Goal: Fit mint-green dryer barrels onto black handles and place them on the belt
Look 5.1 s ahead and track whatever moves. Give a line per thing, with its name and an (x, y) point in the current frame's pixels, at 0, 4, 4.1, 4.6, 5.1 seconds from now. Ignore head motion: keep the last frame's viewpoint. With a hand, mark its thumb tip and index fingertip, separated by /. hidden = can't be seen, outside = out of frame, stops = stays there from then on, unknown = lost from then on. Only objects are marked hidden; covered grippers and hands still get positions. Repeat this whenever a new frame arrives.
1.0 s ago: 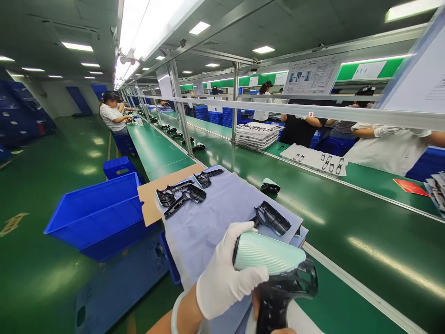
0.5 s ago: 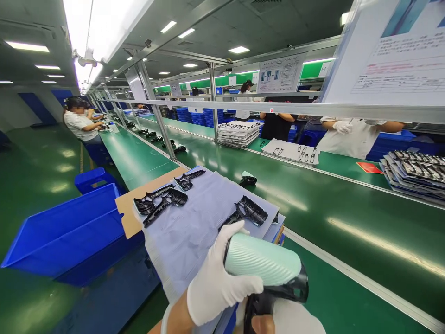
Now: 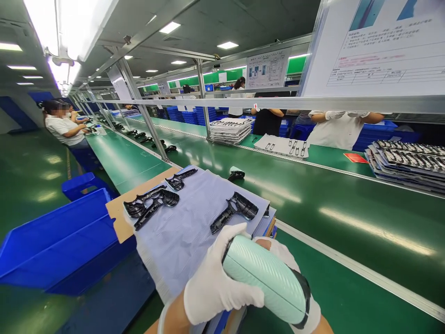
mint-green and black dryer housing: (268, 278) hidden (225, 178) stops
black and mint dryer half-shell: (140, 203) (116, 209) (102, 216) (141, 219) hidden
black and mint dryer half-shell: (160, 203) (154, 197) (154, 199) (177, 216) (209, 242)
left hand: (265, 306)/(243, 229) (102, 210)/(108, 208) (87, 216)/(97, 213) (122, 215)/(137, 211) unknown

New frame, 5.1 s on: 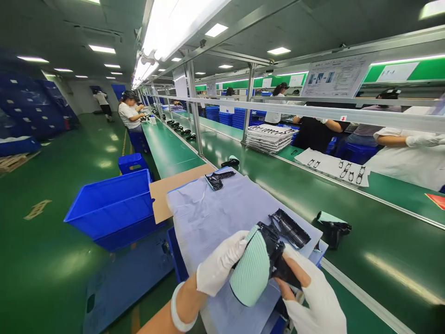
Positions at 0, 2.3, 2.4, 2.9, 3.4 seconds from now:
black and mint dryer half-shell: hidden (289, 287) (292, 290) (291, 300) (313, 323)
black and mint dryer half-shell: (259, 264) (291, 270) (293, 271) (296, 280) (319, 302)

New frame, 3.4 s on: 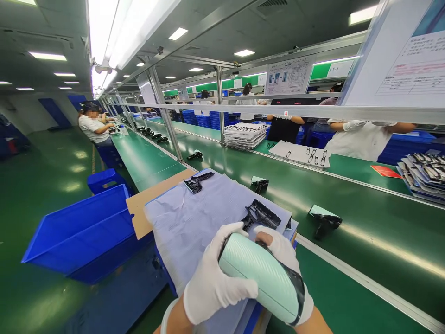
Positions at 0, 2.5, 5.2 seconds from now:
black and mint dryer half-shell: (261, 283) (343, 222) hidden
black and mint dryer half-shell: (266, 265) (343, 216) hidden

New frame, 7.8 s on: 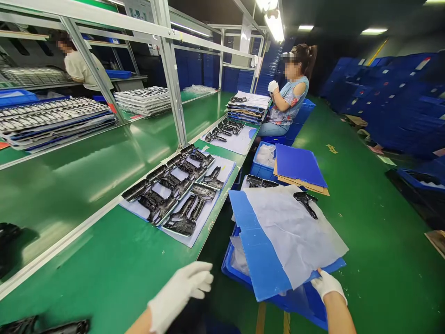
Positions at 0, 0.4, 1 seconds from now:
left hand: (213, 271)/(212, 269) (271, 278)/(267, 279) (258, 279)/(258, 277)

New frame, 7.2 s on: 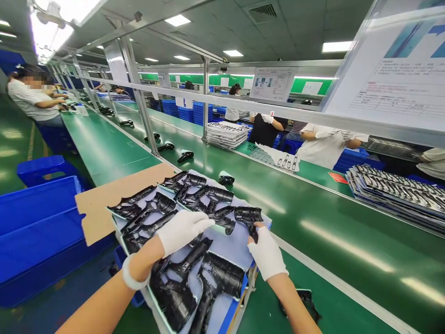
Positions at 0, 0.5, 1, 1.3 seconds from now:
black and mint dryer half-shell: (248, 220) (255, 241) (271, 289) (243, 292)
black and mint dryer half-shell: (222, 219) (192, 229) (219, 267) (205, 312)
left hand: (210, 221)/(204, 232) (201, 230)/(194, 211) (222, 269)/(227, 243) (242, 264)/(253, 247)

